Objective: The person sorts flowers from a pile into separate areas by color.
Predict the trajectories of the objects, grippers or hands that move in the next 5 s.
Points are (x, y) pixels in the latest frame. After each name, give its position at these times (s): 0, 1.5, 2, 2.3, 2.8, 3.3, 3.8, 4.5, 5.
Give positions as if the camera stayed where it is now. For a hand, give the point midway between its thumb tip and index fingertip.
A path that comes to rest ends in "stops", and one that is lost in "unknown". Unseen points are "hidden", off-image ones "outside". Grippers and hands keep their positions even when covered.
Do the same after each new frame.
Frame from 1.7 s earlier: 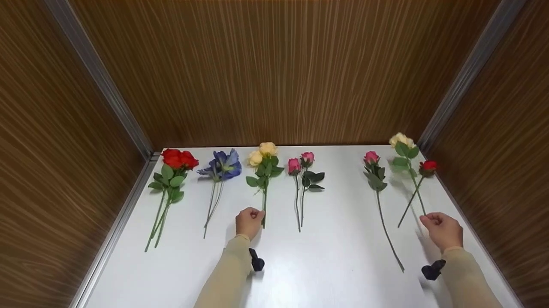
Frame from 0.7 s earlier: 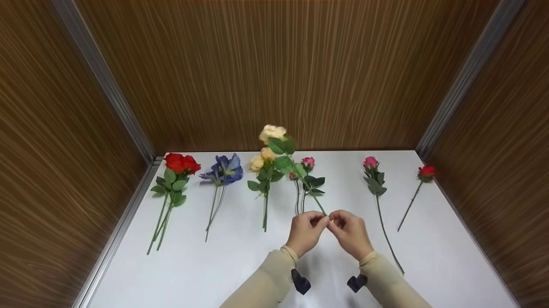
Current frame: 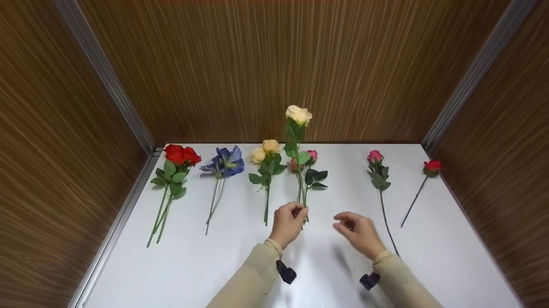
pale yellow rose: (298, 157) (269, 172) stops
red rose: (420, 189) (420, 190) (422, 188) (419, 187) (418, 188) (417, 188) (406, 189) (380, 172) (324, 195)
left hand: (311, 208) (269, 209) (269, 209) (269, 209) (269, 209) (268, 209) (272, 203) (341, 220) (352, 236)
right hand: (339, 220) (413, 220) (417, 222) (417, 222) (418, 223) (419, 221) (412, 217) (370, 224) (356, 235)

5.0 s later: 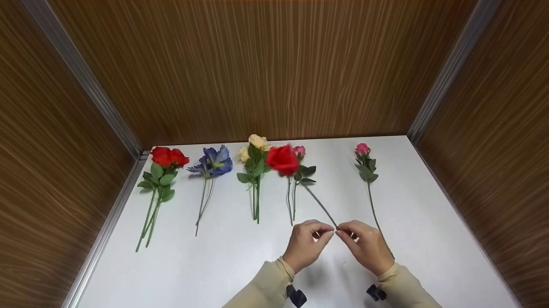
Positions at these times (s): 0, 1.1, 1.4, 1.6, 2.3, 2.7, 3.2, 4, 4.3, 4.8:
red rose: (308, 190) (291, 191) (287, 188) (281, 183) (225, 171) (191, 165) (160, 168) (157, 185) stops
left hand: (339, 229) (327, 226) (321, 226) (312, 222) (252, 210) (214, 203) (166, 206) (153, 225) (152, 225) (149, 222)
right hand: (342, 228) (327, 234) (327, 235) (337, 232) (378, 218) (383, 222) (385, 226) (382, 229) (381, 233) (383, 234)

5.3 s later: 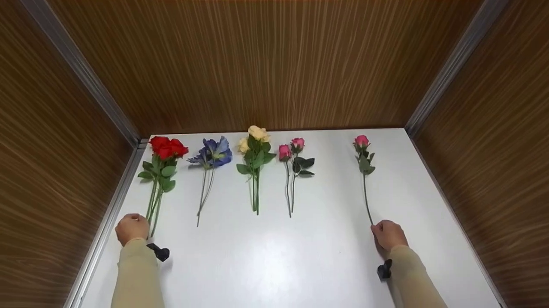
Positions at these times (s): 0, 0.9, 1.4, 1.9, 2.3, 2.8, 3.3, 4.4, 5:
long-stemmed pink rose: (365, 187) (370, 184) (380, 185) (367, 169) (333, 163) (300, 169) (293, 174) (289, 176) hidden
left hand: (144, 215) (143, 204) (157, 191) (213, 175) (269, 178) (299, 189) (298, 194) (297, 199) unknown
right hand: (377, 228) (381, 225) (380, 222) (361, 209) (333, 205) (305, 208) (298, 214) (300, 215) unknown

